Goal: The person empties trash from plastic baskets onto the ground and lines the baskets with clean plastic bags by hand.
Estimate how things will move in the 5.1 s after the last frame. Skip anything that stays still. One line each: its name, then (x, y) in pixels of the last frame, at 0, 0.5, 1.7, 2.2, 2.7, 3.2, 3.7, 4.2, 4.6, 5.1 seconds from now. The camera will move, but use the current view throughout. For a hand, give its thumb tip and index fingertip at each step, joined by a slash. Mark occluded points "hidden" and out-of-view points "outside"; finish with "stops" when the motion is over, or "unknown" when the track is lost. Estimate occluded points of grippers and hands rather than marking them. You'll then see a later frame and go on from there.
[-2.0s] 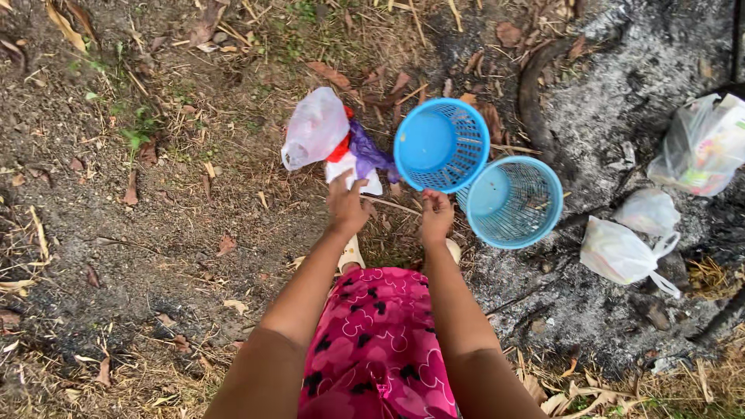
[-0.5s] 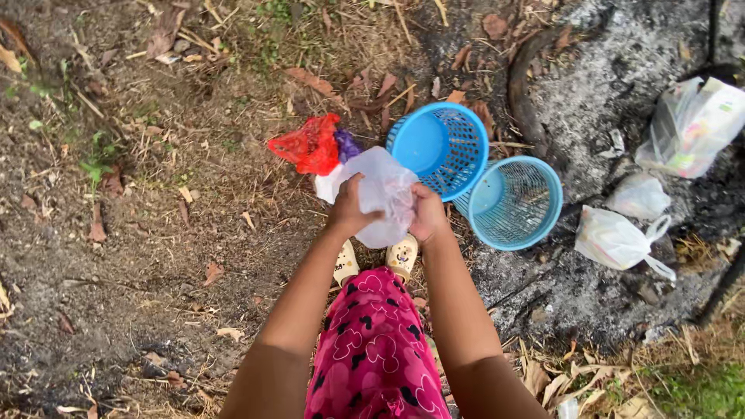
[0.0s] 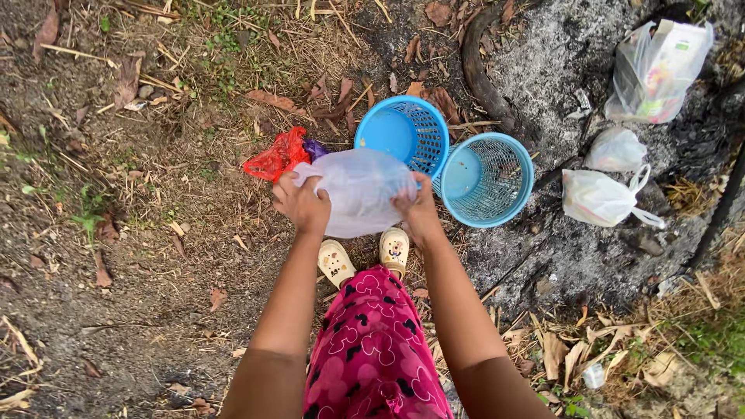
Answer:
bright blue plastic basket: (402, 137) (402, 137) (402, 137) (394, 157) (382, 139) (376, 140) (376, 146) (380, 140) (378, 152) (382, 138)
large translucent plastic bag: (356, 191) (427, 176) (398, 155) (390, 146) (380, 126) (374, 131) (376, 139) (380, 137) (377, 150) (383, 130)
left hand: (318, 193)/(313, 176) (357, 186)/(358, 171) (358, 168)/(361, 151) (351, 152)/(346, 119) (333, 136)/(330, 109) (331, 135)/(326, 117) (331, 151)/(320, 132) (330, 167)/(326, 138) (329, 172)/(324, 152) (335, 168)/(326, 135)
right hand: (391, 201)/(399, 180) (476, 208)/(487, 186) (429, 177)/(424, 162) (424, 167)/(433, 138) (416, 141)/(424, 113) (413, 150)/(411, 128) (419, 169)/(421, 154) (415, 180)/(416, 154) (413, 190)/(412, 178) (416, 175)/(417, 161)

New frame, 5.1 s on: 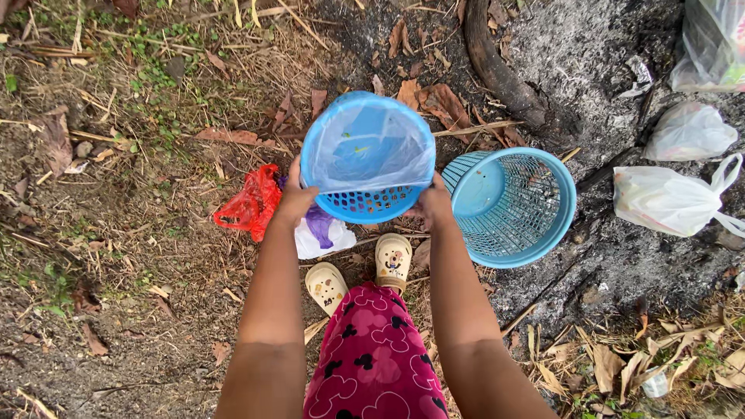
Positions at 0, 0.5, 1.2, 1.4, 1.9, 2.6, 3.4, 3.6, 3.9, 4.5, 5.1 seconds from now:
bright blue plastic basket: (368, 158) (367, 140) (384, 130) (388, 130) (428, 93) (677, 111) (378, 95) (387, 116) stops
large translucent plastic bag: (369, 144) (369, 125) (383, 116) (386, 115) (460, 90) (641, 142) (382, 86) (392, 110) stops
purple plastic bag: (318, 223) (318, 223) (318, 223) (318, 223) (318, 223) (318, 223) (318, 223) (318, 223) (210, 183) outside outside
left hand: (319, 189)/(304, 150) (311, 170)/(308, 162) (317, 178)/(306, 166) (336, 180)/(321, 167) (487, 189)/(504, 148) (429, 238)/(438, 217) (314, 205)/(311, 191) (326, 211)/(316, 200) (277, 177)/(271, 177) (366, 257)/(364, 250) (421, 243)/(399, 209)
right hand: (419, 187)/(420, 167) (435, 162)/(422, 162) (419, 181)/(437, 151) (426, 176)/(410, 141) (487, 174)/(495, 159) (621, 198)/(606, 152) (385, 166)/(377, 131) (369, 182)/(374, 142) (364, 176)/(374, 154) (431, 223)/(444, 215) (447, 272)/(461, 251)

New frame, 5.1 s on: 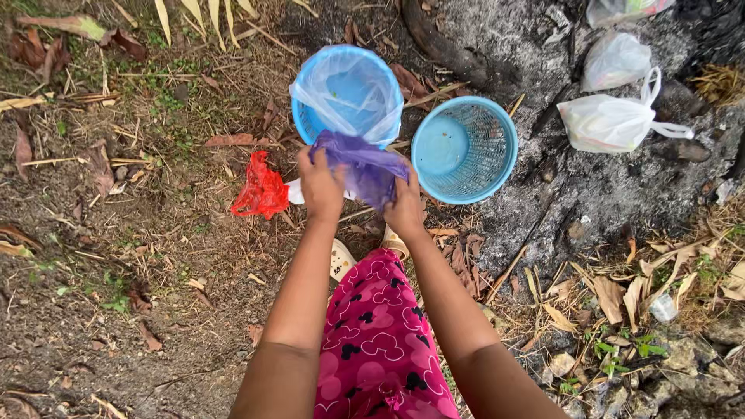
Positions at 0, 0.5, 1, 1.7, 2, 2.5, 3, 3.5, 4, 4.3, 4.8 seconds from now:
pale blue mesh basket: (464, 150) (464, 150) (464, 150) (464, 150) (464, 150) (452, 190) (452, 192) (469, 190) (476, 183) (480, 175) (476, 172)
purple plastic bag: (363, 166) (467, 172) (479, 149) (469, 155) (467, 161) (469, 162) (469, 161) (483, 155) (483, 153) stops
left hand: (350, 172)/(326, 149) (437, 166)/(443, 150) (441, 146)/(454, 126) (434, 152)/(431, 138) (433, 158)/(430, 149) (429, 162)/(426, 150) (427, 160)/(434, 144) (436, 161)/(440, 146) (444, 155)/(441, 141) (445, 154)/(436, 129) (446, 149)/(439, 132)
right hand: (392, 202)/(396, 181) (501, 195)/(505, 173) (500, 177)/(515, 148) (498, 178)/(503, 175) (499, 177)/(503, 176) (512, 184)/(507, 178) (509, 187)/(506, 177) (498, 169)/(502, 157) (462, 169)/(469, 169) (507, 173)/(528, 162) (504, 171)/(530, 160)

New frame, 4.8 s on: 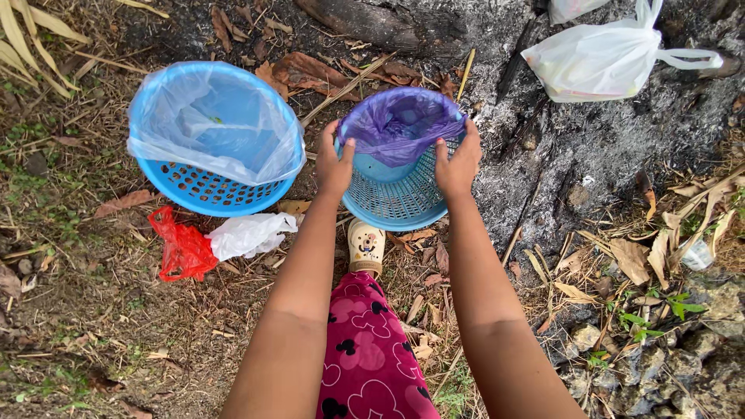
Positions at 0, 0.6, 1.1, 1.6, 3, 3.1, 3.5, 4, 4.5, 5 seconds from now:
pale blue mesh basket: (399, 159) (380, 159) (380, 159) (380, 159) (380, 159) (380, 159) (377, 185) (369, 167) (373, 179) (373, 179)
purple plastic bag: (402, 126) (378, 120) (378, 120) (378, 120) (378, 120) (378, 120) (337, 171) (322, 161) (331, 188) (331, 188)
white plastic bag: (251, 234) (215, 250) (256, 239) (279, 229) (406, 206) (384, 193) (382, 224) (387, 188) (411, 173) (380, 166)
left hand: (350, 142)/(336, 121) (280, 237)/(275, 230) (252, 239)/(233, 224) (251, 232)/(249, 214) (398, 218)/(380, 185) (370, 208)/(359, 191) (356, 234)/(361, 215) (355, 216)/(356, 188) (403, 190)/(384, 166) (341, 150)/(342, 149)
right hand: (439, 143)/(470, 118) (296, 227)/(289, 205) (280, 238)/(309, 210) (352, 219)/(357, 193) (419, 224)/(430, 199) (417, 218)/(446, 202) (431, 186)/(437, 163) (432, 151)/(441, 135) (423, 199)/(439, 199) (418, 195)/(408, 189)

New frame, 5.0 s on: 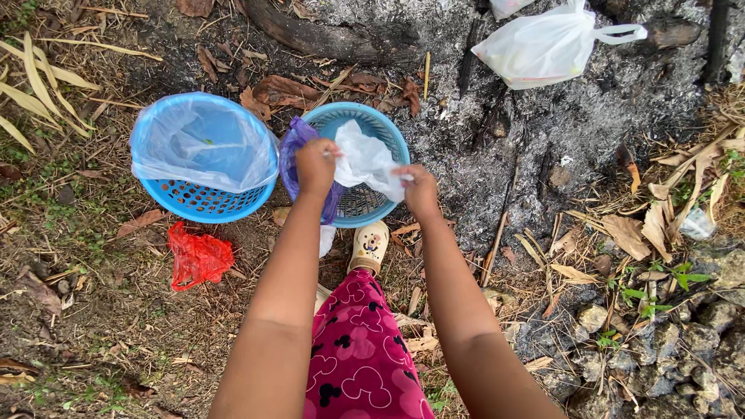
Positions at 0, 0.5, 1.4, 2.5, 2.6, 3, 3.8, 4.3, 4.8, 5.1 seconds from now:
white plastic bag: (367, 161) (361, 131) (362, 142) (365, 141) (365, 141) (368, 133) (367, 123) stops
small translucent plastic bag: (326, 240) (326, 240) (326, 240) (326, 240) (326, 240) (326, 240) (301, 224) (294, 230) (364, 215) (381, 269)
left hand: (331, 150)/(332, 149) (318, 129)/(329, 101) (322, 147)/(316, 125) (348, 162)/(350, 157) (349, 171)/(351, 162) (352, 171)/(357, 147) (286, 224)/(280, 209) (268, 222)/(268, 208) (310, 192)/(293, 180) (312, 182)/(281, 165)
right hand: (406, 185)/(396, 180) (395, 157)/(398, 116) (405, 158)/(402, 151) (401, 166)/(387, 144) (398, 174)/(384, 161) (384, 187)/(385, 171) (327, 237)/(327, 228) (360, 198)/(368, 179) (410, 199)/(401, 200) (390, 234)/(393, 233)

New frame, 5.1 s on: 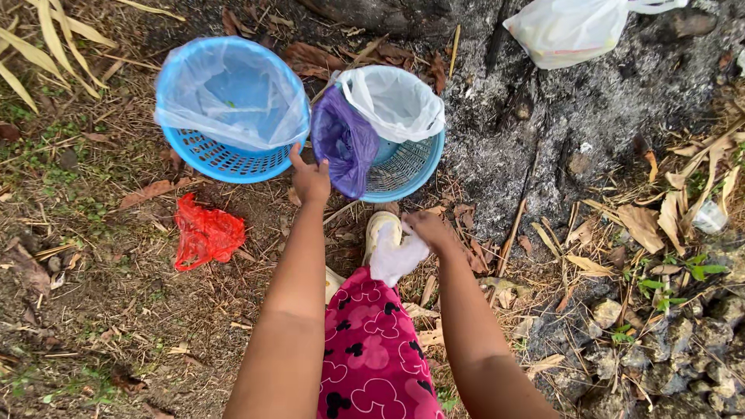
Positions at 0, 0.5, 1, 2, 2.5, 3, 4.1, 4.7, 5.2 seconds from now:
pale blue mesh basket: (380, 134) (389, 134) (380, 144) (407, 161) stops
purple plastic bag: (343, 142) (379, 167) (386, 179) (425, 200) stops
white plastic bag: (393, 104) (365, 104) (344, 127) (348, 137) stops
small translucent plastic bag: (396, 255) (412, 208) (440, 193) (439, 122) (426, 153) (437, 158) (426, 145) stops
left hand: (327, 164)/(296, 147) (382, 199)/(374, 195) (398, 201)/(398, 201) (418, 138)/(378, 83) (367, 130)/(354, 118) (407, 142)/(417, 128) (376, 140)/(395, 110) (390, 139)/(393, 117) (387, 138)/(389, 116)
right hand: (404, 221)/(406, 221) (434, 176)/(439, 178) (454, 167)/(458, 171) (425, 170)/(435, 171) (458, 184)/(468, 174) (438, 184)/(445, 178) (439, 183)/(448, 148) (445, 180)/(448, 166) (450, 188)/(451, 171)

